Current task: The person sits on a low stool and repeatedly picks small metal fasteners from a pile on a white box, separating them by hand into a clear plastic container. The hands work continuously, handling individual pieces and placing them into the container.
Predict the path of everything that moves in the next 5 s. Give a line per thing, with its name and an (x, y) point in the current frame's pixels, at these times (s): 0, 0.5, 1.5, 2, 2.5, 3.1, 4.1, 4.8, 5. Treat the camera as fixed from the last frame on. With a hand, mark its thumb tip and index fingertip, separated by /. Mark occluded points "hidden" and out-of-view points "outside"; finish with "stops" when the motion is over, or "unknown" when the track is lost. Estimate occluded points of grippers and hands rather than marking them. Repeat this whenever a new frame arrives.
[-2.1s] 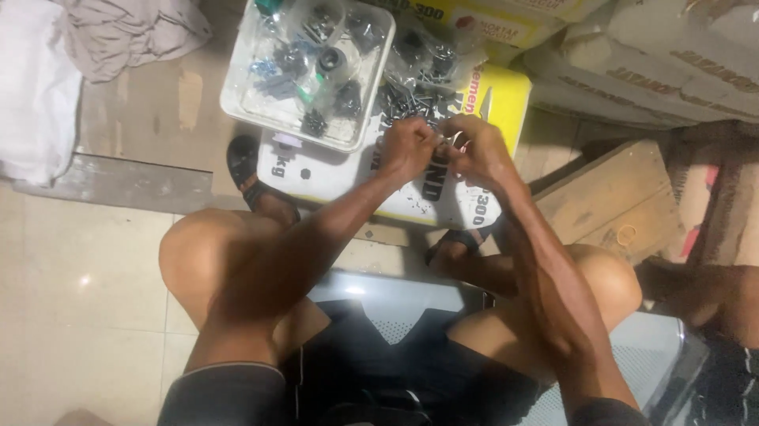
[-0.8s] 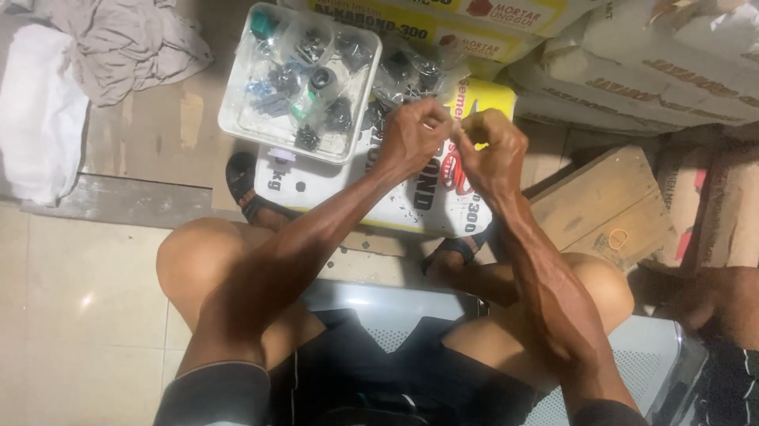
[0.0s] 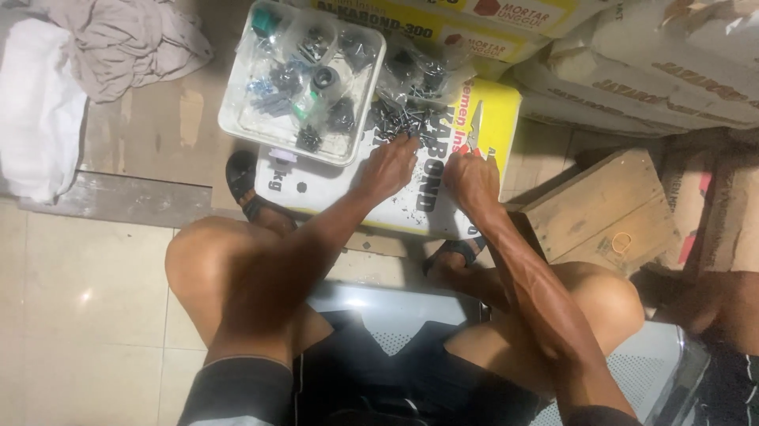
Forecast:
small clear plastic bag of fasteners: (449, 173) (448, 176) (438, 161) (447, 149) (442, 146) (447, 170) (423, 149) (428, 142) (434, 140)
left hand: (409, 156)/(412, 153) (412, 143)/(414, 148) (427, 149)/(428, 158) (430, 140)/(435, 144) (433, 133)/(429, 126) (414, 146)/(415, 148) (405, 158)/(404, 161) (411, 142)/(418, 149) (418, 138)/(422, 147)
right hand: (454, 176)/(455, 175) (454, 177)/(457, 172) (437, 162)/(436, 152) (454, 148)/(457, 145) (455, 142)/(455, 141) (447, 175)/(451, 162) (429, 148)/(431, 145) (441, 137)/(442, 141) (443, 139)/(438, 131)

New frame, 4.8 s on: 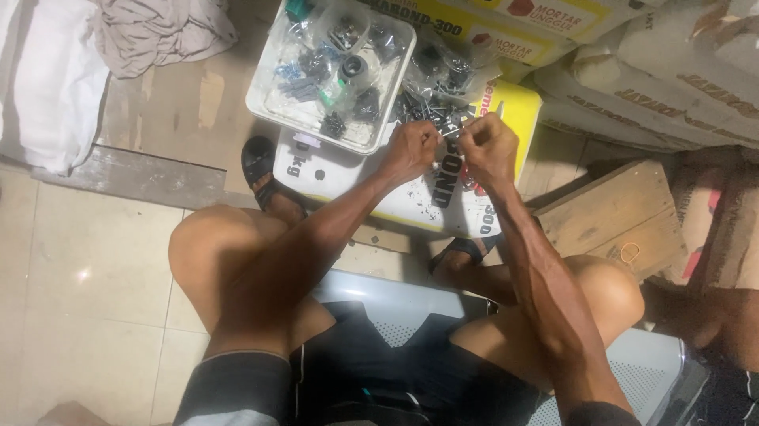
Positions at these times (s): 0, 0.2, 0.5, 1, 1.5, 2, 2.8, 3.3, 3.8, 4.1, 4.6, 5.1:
small clear plastic bag of fasteners: (452, 137) (458, 136) (457, 144) (470, 145) (466, 163) (470, 149) (468, 161) (472, 172) (433, 137) (453, 141) (477, 167) (471, 173)
left hand: (433, 137)/(440, 144) (440, 133)/(443, 143) (448, 138)/(452, 150) (448, 137)/(448, 149) (444, 148)/(439, 160) (459, 134)/(457, 130) (474, 156)/(465, 148) (419, 127)/(423, 129) (418, 140)/(419, 147) (416, 144)/(416, 147) (411, 129)/(415, 122) (420, 129)/(424, 132)
right hand: (467, 133)/(468, 136) (469, 134)/(465, 125) (465, 138)/(461, 131) (480, 143)/(478, 134) (469, 161)/(470, 156) (479, 149)/(475, 152) (471, 162)/(478, 146) (473, 161)/(474, 169) (432, 133)/(438, 131) (457, 131)/(454, 131) (475, 155)/(468, 155) (478, 179)/(469, 177)

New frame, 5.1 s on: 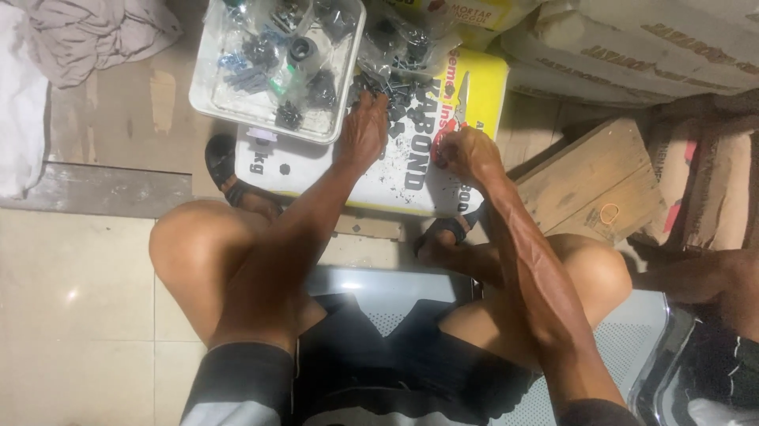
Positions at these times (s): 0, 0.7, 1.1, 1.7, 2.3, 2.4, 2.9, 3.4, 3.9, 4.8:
small clear plastic bag of fasteners: (440, 153) (423, 123) (435, 125) (428, 122) (424, 126) (424, 123) (432, 147) (444, 147) (443, 147) (422, 119)
left hand: (380, 113)/(385, 115) (423, 112)/(424, 111) (422, 123)/(430, 125) (418, 121)/(422, 129) (418, 110)/(426, 113) (422, 101)/(427, 101) (421, 128)/(420, 133) (380, 104)/(384, 91) (391, 123)/(392, 126) (407, 112)/(409, 121)
right hand: (448, 158)/(438, 157) (427, 119)/(425, 105) (441, 124)/(447, 104) (429, 121)/(427, 108) (430, 115)/(426, 107) (434, 113)/(426, 107) (431, 148)/(428, 143) (438, 161)/(435, 155) (443, 143)/(440, 133) (428, 116)/(423, 104)

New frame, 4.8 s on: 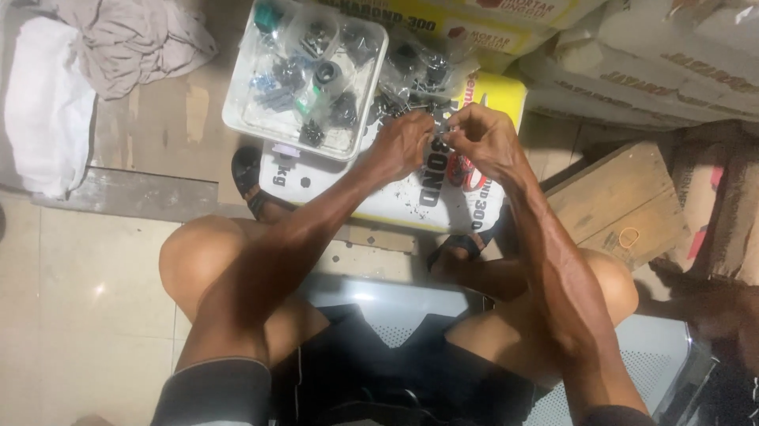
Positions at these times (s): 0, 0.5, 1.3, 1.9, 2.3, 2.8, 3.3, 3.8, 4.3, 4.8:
small clear plastic bag of fasteners: (440, 140) (442, 143) (456, 168) (454, 163) (426, 148) (431, 142) (438, 150) (445, 156) (458, 173) (456, 172)
left hand: (425, 133)/(428, 141) (436, 135)/(435, 136) (395, 121)/(400, 114) (404, 126)/(407, 130) (421, 138)/(422, 140) (419, 139)/(425, 140) (425, 142)/(431, 149) (438, 145)/(439, 147) (414, 131)/(416, 133) (387, 124)/(400, 109)
right hand: (445, 138)/(441, 126) (446, 143)/(442, 130) (458, 175)/(452, 171) (455, 150)/(451, 144) (429, 141)/(429, 136) (433, 131)/(433, 126) (440, 143)/(438, 138) (444, 160)/(441, 152) (462, 173)/(460, 166) (458, 177)/(458, 177)

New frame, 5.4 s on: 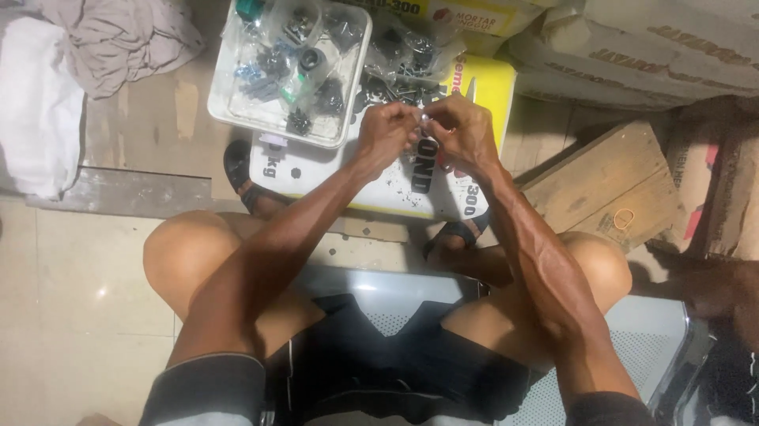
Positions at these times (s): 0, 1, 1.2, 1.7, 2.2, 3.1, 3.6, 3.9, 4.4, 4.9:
small clear plastic bag of fasteners: (423, 130) (417, 135) (418, 135) (429, 122) (443, 149) (447, 157) (430, 133) (433, 137) (433, 116) (430, 128)
left hand: (418, 122)/(424, 115) (403, 132)/(412, 140) (404, 122)/(410, 129) (428, 109)/(419, 107) (431, 132)/(427, 134) (401, 112)/(395, 86) (421, 124)/(423, 129) (433, 128)/(434, 127) (415, 106)/(421, 113) (418, 119)/(419, 130)
right hand: (428, 122)/(423, 110) (423, 134)/(425, 127) (428, 128)/(430, 122) (437, 111)/(438, 109) (442, 151)/(439, 146) (449, 154)/(449, 160) (434, 126)/(423, 115) (439, 130)/(431, 116) (448, 108)/(446, 98) (433, 123)/(433, 117)

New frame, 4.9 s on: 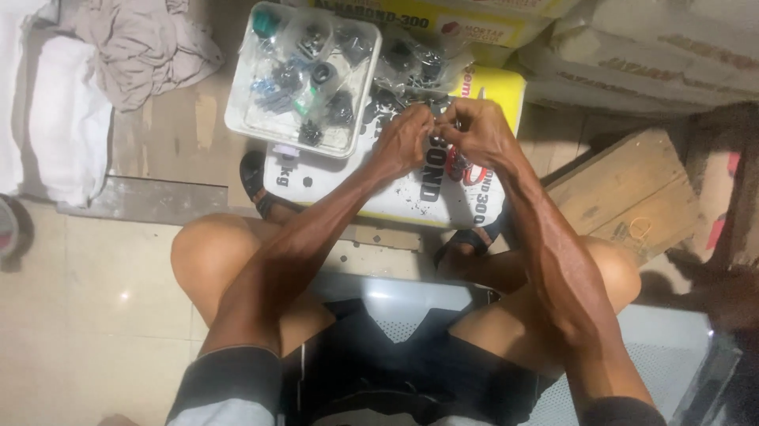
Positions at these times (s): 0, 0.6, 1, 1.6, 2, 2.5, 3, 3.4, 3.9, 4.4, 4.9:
small clear plastic bag of fasteners: (436, 135) (441, 125) (456, 161) (455, 166) (437, 132) (434, 141) (440, 138) (446, 142) (458, 164) stops
left hand: (424, 126)/(426, 137) (438, 112)/(441, 113) (397, 124)/(396, 125) (407, 119)/(408, 118) (428, 125)/(426, 124) (423, 126)/(426, 129) (428, 124)/(433, 128) (435, 134)/(437, 140) (401, 115)/(404, 116) (424, 116)/(423, 117) (416, 122)/(418, 128)
right hand: (439, 130)/(438, 125) (445, 123)/(444, 116) (464, 156)/(461, 149) (453, 167)/(447, 164) (439, 130)/(435, 115) (433, 133)/(427, 125) (439, 128)/(440, 121) (438, 140)/(444, 136) (468, 174)/(471, 169) (474, 178)/(471, 170) (462, 144)/(459, 136)

